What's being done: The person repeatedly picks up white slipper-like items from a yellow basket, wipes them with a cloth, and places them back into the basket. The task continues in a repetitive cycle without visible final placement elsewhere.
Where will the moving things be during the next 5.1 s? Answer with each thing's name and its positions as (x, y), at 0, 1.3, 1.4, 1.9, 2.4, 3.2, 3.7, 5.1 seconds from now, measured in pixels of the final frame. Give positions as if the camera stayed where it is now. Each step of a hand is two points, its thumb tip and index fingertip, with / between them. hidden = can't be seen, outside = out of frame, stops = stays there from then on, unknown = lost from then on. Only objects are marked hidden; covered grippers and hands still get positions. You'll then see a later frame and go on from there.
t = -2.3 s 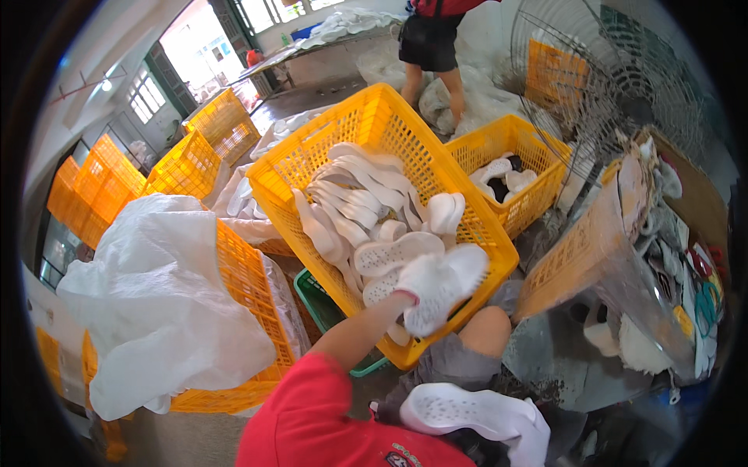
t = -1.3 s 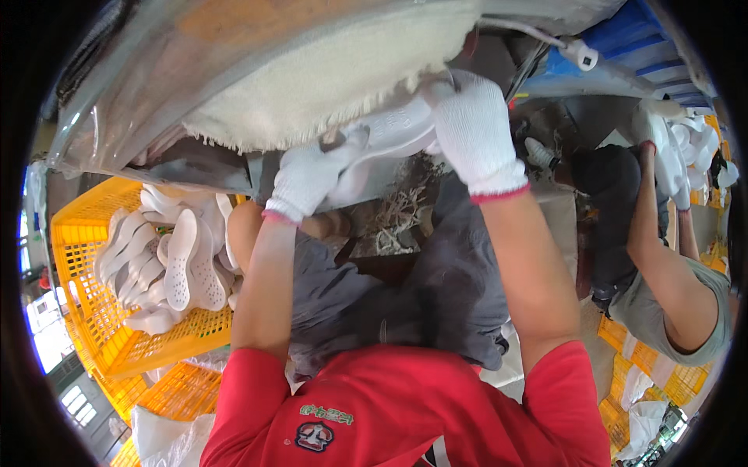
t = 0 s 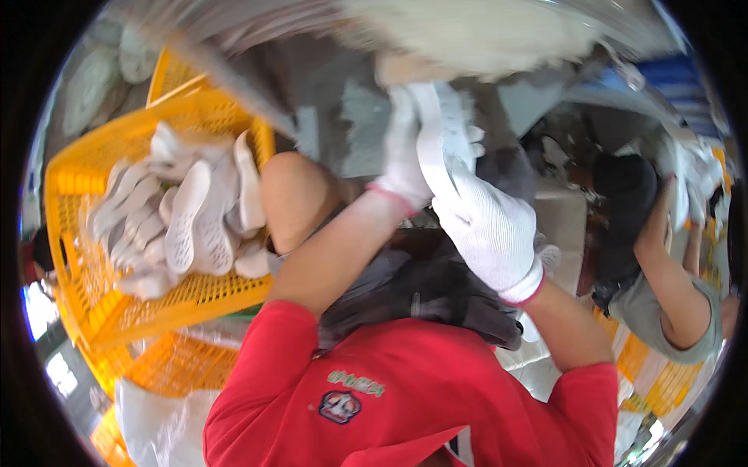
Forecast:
white shoe sole: (437, 142) (432, 118) (428, 103) (429, 120) (436, 157) (446, 160) (460, 145) hidden
white shoe sole: (187, 216) (187, 216) (187, 216) (187, 216) (187, 216) (187, 216) (187, 216) (490, 98)
left hand: (400, 84)/(458, 94) (406, 56)/(434, 55) (395, 50)/(425, 51) (396, 90)/(444, 86) (395, 93)/(446, 95) (397, 83)/(417, 76) (393, 84)/(427, 71) (462, 63)/(463, 71)
right hand: (450, 191)/(441, 156) (409, 163)/(436, 122) (404, 147)/(432, 111) (409, 162)/(441, 102) (444, 233)/(450, 216) (462, 203)/(462, 178) (477, 167)/(471, 144) (528, 129)/(533, 94)

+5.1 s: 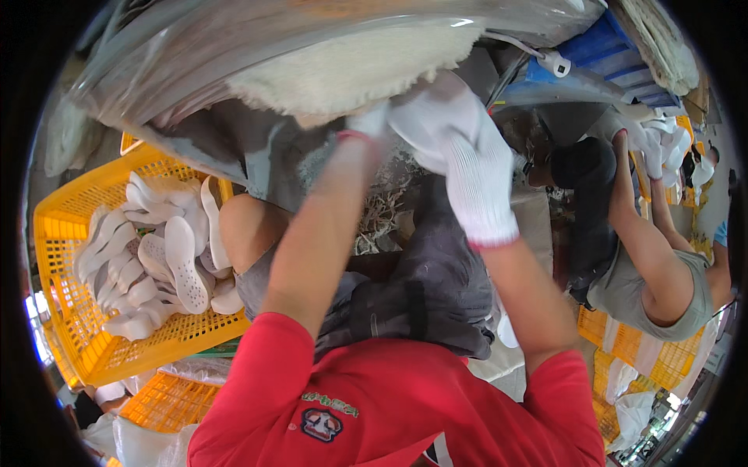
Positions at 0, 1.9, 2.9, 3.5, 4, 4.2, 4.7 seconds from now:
white shoe sole: (430, 117) (369, 137) (372, 156) (371, 138) (402, 197) (384, 184) (362, 191)
left hand: (394, 89)/(399, 95) (359, 122)/(359, 115) (327, 101)/(373, 96) (330, 98)/(357, 94) (359, 123)/(371, 124) (351, 120)/(359, 117) (343, 131)/(361, 150)
right hand: (452, 143)/(455, 107) (352, 153)/(348, 132) (342, 187)/(360, 141) (368, 188)/(363, 163) (391, 267)/(404, 244) (381, 260)/(390, 233) (471, 238)/(465, 217)

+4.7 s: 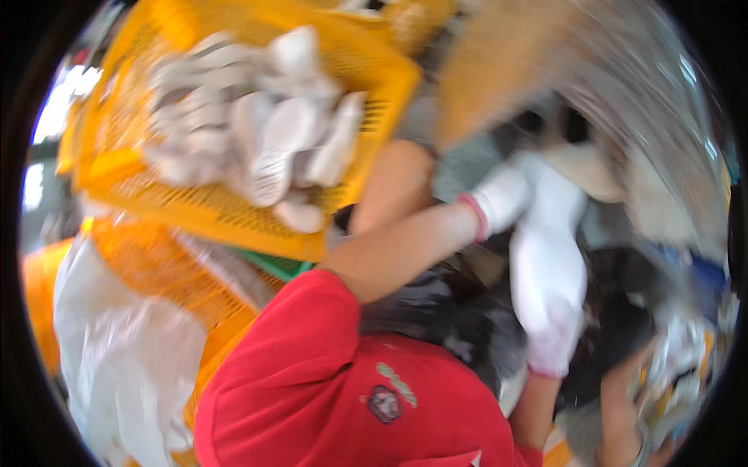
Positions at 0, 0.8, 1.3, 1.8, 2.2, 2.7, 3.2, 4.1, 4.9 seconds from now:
white shoe sole: (280, 149) (492, 259) (580, 203) (601, 224) (510, 213) (523, 211) (536, 172) (530, 197) (527, 220)
left hand: (546, 177)/(537, 196) (511, 307)/(532, 290) (585, 175)/(573, 170) (595, 186)/(586, 190) (574, 188)/(561, 187) (527, 146)/(553, 171) (549, 177)/(545, 177) (537, 128)/(556, 148) (534, 141)/(554, 147)
right hand: (547, 317)/(552, 298) (555, 319)/(552, 293) (606, 252)/(616, 229) (603, 244)/(636, 242) (590, 212)/(606, 204) (528, 252)/(545, 217) (542, 202)/(553, 202) (522, 217)/(552, 204) (512, 257)/(537, 230)

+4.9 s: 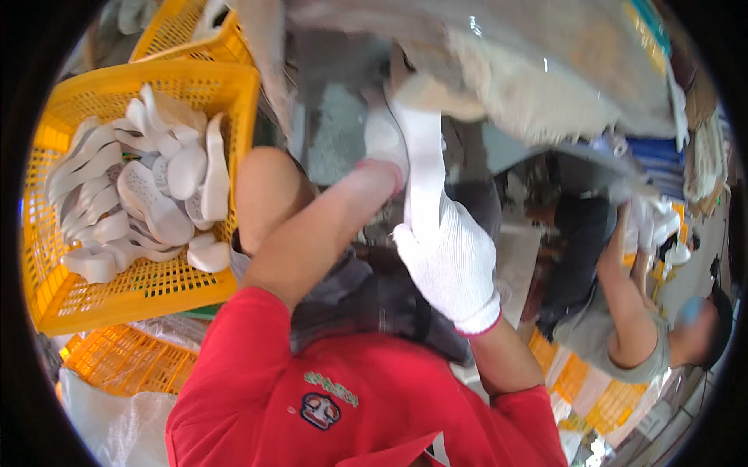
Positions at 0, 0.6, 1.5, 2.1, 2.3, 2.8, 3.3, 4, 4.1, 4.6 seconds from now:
white shoe sole: (423, 169) (463, 174) hidden hidden hidden hidden hidden hidden hidden hidden
white shoe sole: (215, 168) (215, 168) (427, 263) (453, 118) (405, 180) (447, 104) (476, 169) (424, 133) (410, 117) (417, 178)
left hand: (396, 88)/(421, 85) (423, 118)/(434, 130) (417, 203)/(398, 162) (442, 94)/(432, 97) (437, 133)/(428, 128) (439, 99)/(424, 91) (488, 126)/(483, 144) (416, 118)/(423, 123) (432, 127)/(439, 127) (431, 81)/(450, 88)
right hand: (404, 218)/(420, 180) (476, 244)/(475, 225) (503, 241)/(494, 217) (511, 141)/(509, 120) (490, 116)/(488, 112) (505, 122)/(526, 108) (482, 207)/(480, 175) (417, 144)/(426, 124) (417, 140)/(419, 135) (403, 175)/(407, 154)

